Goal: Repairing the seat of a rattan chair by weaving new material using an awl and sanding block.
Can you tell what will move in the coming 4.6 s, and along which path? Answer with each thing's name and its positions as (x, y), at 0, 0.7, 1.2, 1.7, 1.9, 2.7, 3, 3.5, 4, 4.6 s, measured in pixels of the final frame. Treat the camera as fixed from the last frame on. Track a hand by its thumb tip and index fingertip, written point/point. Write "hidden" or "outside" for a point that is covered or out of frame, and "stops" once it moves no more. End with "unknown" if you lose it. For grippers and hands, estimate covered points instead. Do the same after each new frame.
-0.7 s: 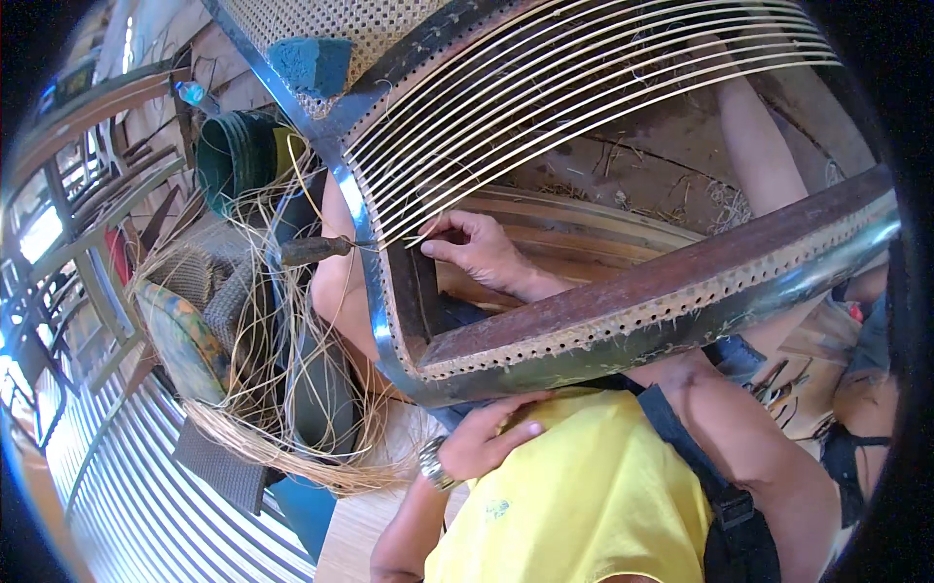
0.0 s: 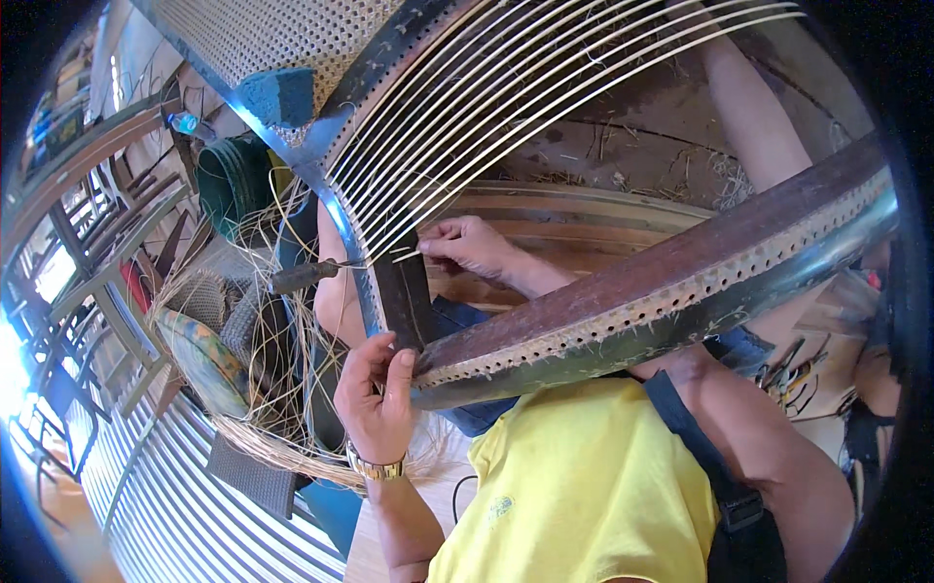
left hand: (407, 355)/(390, 339) (428, 333)/(414, 313) (421, 328)/(412, 315) (420, 328)/(413, 316) (419, 326)/(411, 312) (384, 267)/(376, 265) (386, 266)/(382, 263) (388, 260)/(381, 255) (392, 337)/(374, 328) (397, 330)/(375, 323)
right hand: (420, 249)/(421, 252) (413, 221)/(401, 217) (396, 247)/(392, 239) (395, 245)/(397, 237) (395, 246)/(395, 237) (396, 258)/(388, 248) (395, 259)/(389, 250) (398, 252)/(400, 248) (405, 252)/(410, 251) (408, 252)/(416, 247)

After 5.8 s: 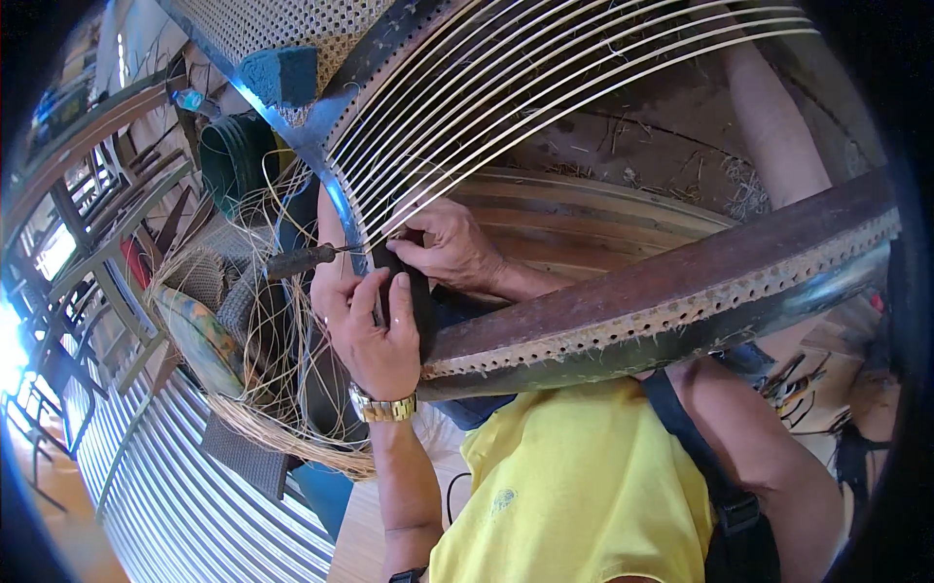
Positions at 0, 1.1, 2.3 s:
left hand: (398, 281)/(379, 272) (393, 256)/(386, 248) (388, 247)/(347, 230)

